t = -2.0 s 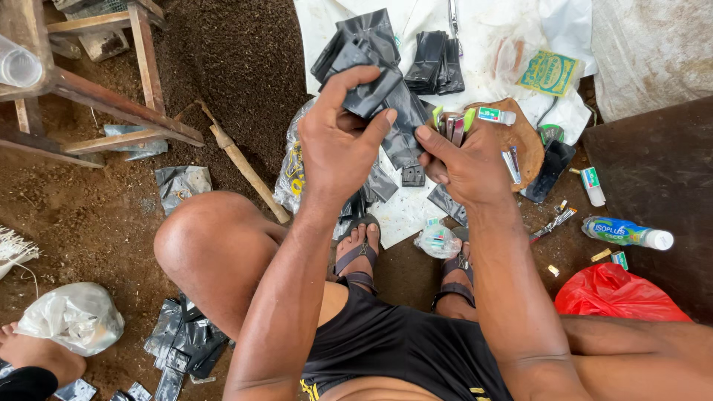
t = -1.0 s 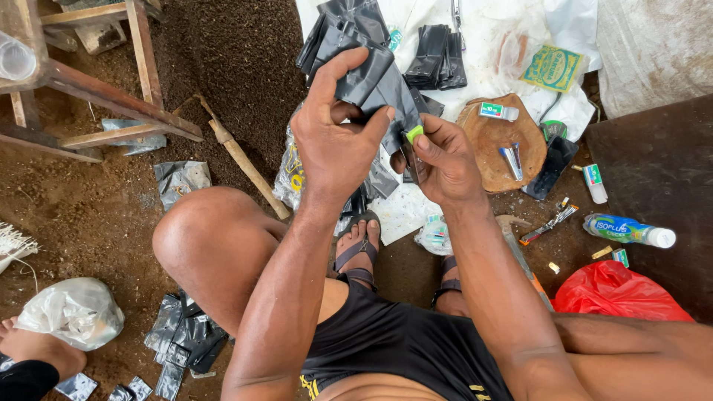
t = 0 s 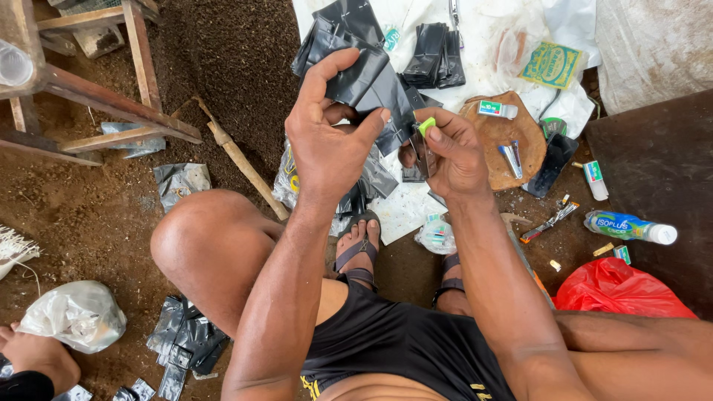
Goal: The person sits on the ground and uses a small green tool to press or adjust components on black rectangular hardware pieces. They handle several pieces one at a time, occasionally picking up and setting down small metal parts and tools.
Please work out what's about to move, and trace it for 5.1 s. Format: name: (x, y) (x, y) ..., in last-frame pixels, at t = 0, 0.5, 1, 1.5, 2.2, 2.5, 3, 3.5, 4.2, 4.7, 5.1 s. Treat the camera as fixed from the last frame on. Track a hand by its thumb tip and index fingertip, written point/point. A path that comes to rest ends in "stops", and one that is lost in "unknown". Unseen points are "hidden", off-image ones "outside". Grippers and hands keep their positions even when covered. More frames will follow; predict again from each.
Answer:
bunch of black plastic bags: (368, 85) (372, 89) (370, 83) (375, 83) (372, 86) (374, 97) (377, 100) (368, 87) (364, 84) (374, 86) (377, 88)
green stapler: (423, 143) (421, 141) (405, 157) (400, 154) (464, 123) (439, 133) (454, 128) (452, 124) (410, 146) stops
left hand: (384, 111)/(352, 55) (388, 114)/(359, 57) (387, 108)/(358, 54) (389, 109)/(361, 56) (379, 93)/(375, 75) (341, 93)/(278, 33) (345, 90)/(364, 68) (382, 107)/(357, 58) (376, 106)/(351, 56) (383, 110)/(362, 60) (385, 111)/(366, 62)
right hand: (433, 130)/(414, 117) (428, 124)/(418, 120) (410, 144)/(393, 135) (401, 142)/(394, 135) (410, 131)/(429, 103) (397, 135)/(414, 140) (415, 125)/(424, 119) (418, 123)/(420, 124) (420, 140)/(400, 130) (419, 135)/(401, 129) (414, 134)/(404, 129)

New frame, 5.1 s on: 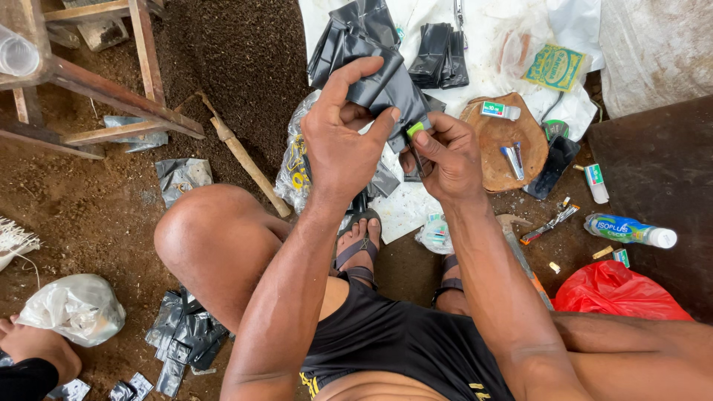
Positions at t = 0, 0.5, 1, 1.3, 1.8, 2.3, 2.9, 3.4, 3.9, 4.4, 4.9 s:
bunch of black plastic bags: (384, 87) (380, 88) (383, 90) (382, 86) (386, 88) (388, 90) (395, 94) (379, 95) (388, 97) (361, 75) (377, 84)
green stapler: (416, 145) (430, 140) (431, 142) (417, 151) (409, 155) (404, 152) (477, 131) (441, 138) (463, 122) (430, 131) (418, 149)
left hand: (393, 110)/(375, 60) (390, 110)/(373, 60) (391, 111)/(373, 63) (390, 107)/(368, 59) (390, 113)/(373, 64) (394, 111)/(377, 61) (395, 105)/(390, 79) (351, 87)/(360, 51) (382, 102)/(374, 71) (376, 101)/(344, 46) (386, 106)/(363, 52)
right hand: (420, 134)/(410, 128) (440, 128)/(421, 120) (441, 132)/(419, 120) (428, 139)/(404, 127) (416, 141)/(402, 138) (407, 142)/(398, 131) (429, 135)/(437, 101) (407, 136)/(416, 136) (430, 108)/(433, 126) (442, 129)/(407, 112) (424, 144)/(402, 124)

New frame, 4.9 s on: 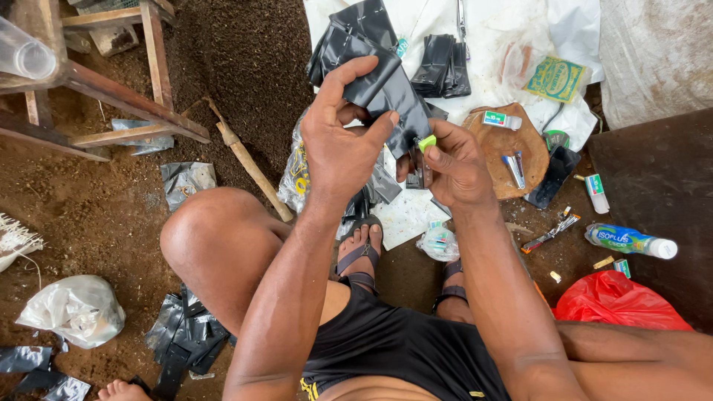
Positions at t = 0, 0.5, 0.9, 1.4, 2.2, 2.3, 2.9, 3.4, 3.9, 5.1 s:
bunch of black plastic bags: (384, 91) (389, 92) (390, 94) (390, 94) (390, 95) (390, 95) (389, 92) (391, 94) (394, 95) (392, 106)
green stapler: (423, 156) (424, 156) (422, 156) (421, 156) (434, 151) (435, 151) (428, 158) (418, 163) (417, 162) (458, 141)
left hand: (393, 113)/(371, 61) (399, 118)/(380, 66) (401, 120)/(383, 66) (401, 121)/(383, 67) (399, 122)/(384, 70) (399, 123)/(383, 69) (399, 118)/(377, 67) (401, 120)/(383, 69) (403, 122)/(385, 70) (366, 101)/(322, 43)
right hand: (429, 150)/(408, 131) (431, 146)/(411, 134) (427, 147)/(410, 135) (426, 148)/(412, 137) (444, 141)/(425, 130) (444, 141)/(427, 130) (436, 150)/(413, 137) (424, 155)/(407, 145) (421, 153)/(406, 144) (416, 141)/(429, 145)

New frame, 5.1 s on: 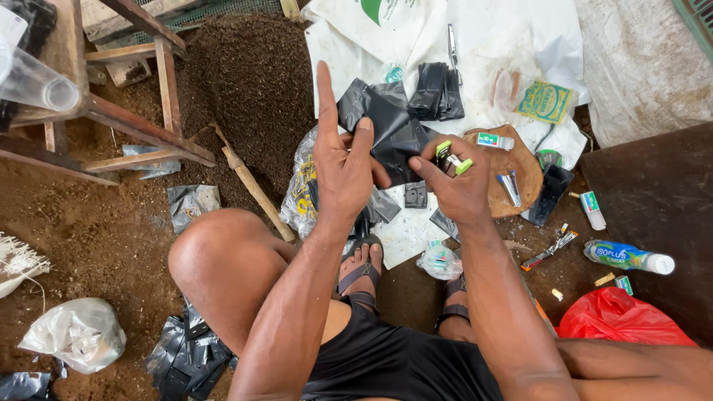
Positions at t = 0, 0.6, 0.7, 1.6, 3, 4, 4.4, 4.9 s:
bunch of black plastic bags: (388, 129) (397, 137) (400, 142) (370, 115) (379, 121) (387, 122) stops
green stapler: (451, 159) (456, 161) (462, 156) (419, 175) (425, 168) (415, 180) stops
left hand: (363, 125)/(322, 74) (381, 138)/(383, 116) (386, 140)/(387, 119) (384, 140)/(356, 97) (393, 145)/(374, 101) (394, 142)/(374, 100) (396, 145)/(378, 102) (398, 146)/(378, 104)
right hand: (412, 161)/(424, 164) (426, 149)/(432, 150) (429, 143)/(434, 153) (424, 166)/(409, 154) (433, 157)/(417, 150) (422, 168)/(404, 161) stops

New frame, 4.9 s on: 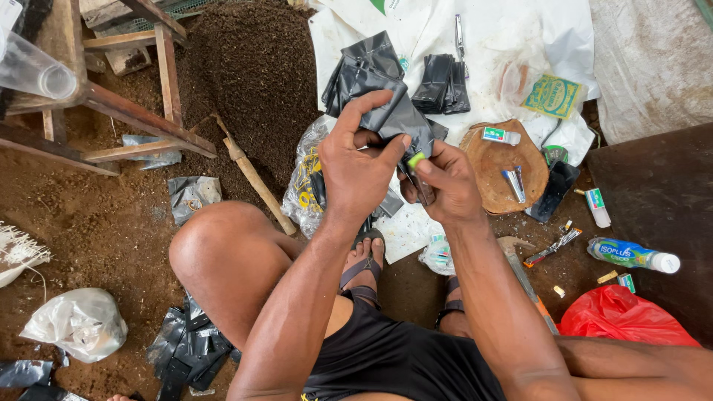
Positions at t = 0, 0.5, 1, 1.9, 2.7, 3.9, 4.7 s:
bunch of black plastic bags: (396, 116) (402, 121) (401, 130) (405, 121) (403, 115) (385, 97) (387, 99)
green stapler: (417, 174) (479, 156) (460, 145) (468, 142) (485, 138) (427, 164) (424, 163)
left hand: (404, 138)/(385, 95) (406, 155)/(404, 113) (400, 115)/(351, 58) (387, 118)/(394, 97) (401, 126)/(394, 98) (402, 134)/(387, 87) (402, 137)/(389, 91)
right hand: (424, 162)/(408, 153) (444, 158)/(438, 142) (425, 148)/(437, 144) (420, 144)/(436, 142) (448, 130)/(451, 144) (436, 155)/(416, 144) (428, 153)/(419, 150)

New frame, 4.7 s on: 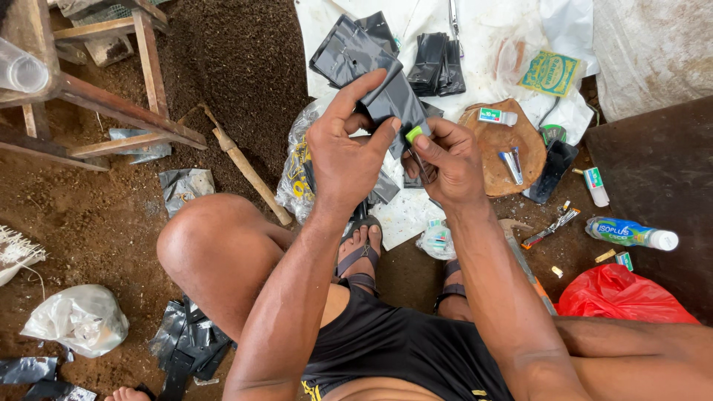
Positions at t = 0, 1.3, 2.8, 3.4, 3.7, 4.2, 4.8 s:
bunch of black plastic bags: (377, 82) (374, 84) (371, 74) (376, 76) (370, 75) (416, 108) (409, 140)
green stapler: (417, 149) (480, 155) stops
blue stapler: (511, 165) (517, 156) (422, 150) (420, 147) (426, 145) (467, 115) (441, 146)
left hand: (393, 122)/(378, 74) (394, 115)/(372, 68) (391, 118)/(374, 66) (397, 119)/(379, 68) (392, 117)/(371, 66) (406, 103)/(410, 89) (398, 127)/(389, 108)
right hand: (421, 139)/(411, 136) (507, 166)/(529, 145) (430, 135)/(408, 130) (425, 134)/(413, 135) (445, 134)/(417, 122) (451, 110)/(438, 113) (421, 148)/(424, 134)

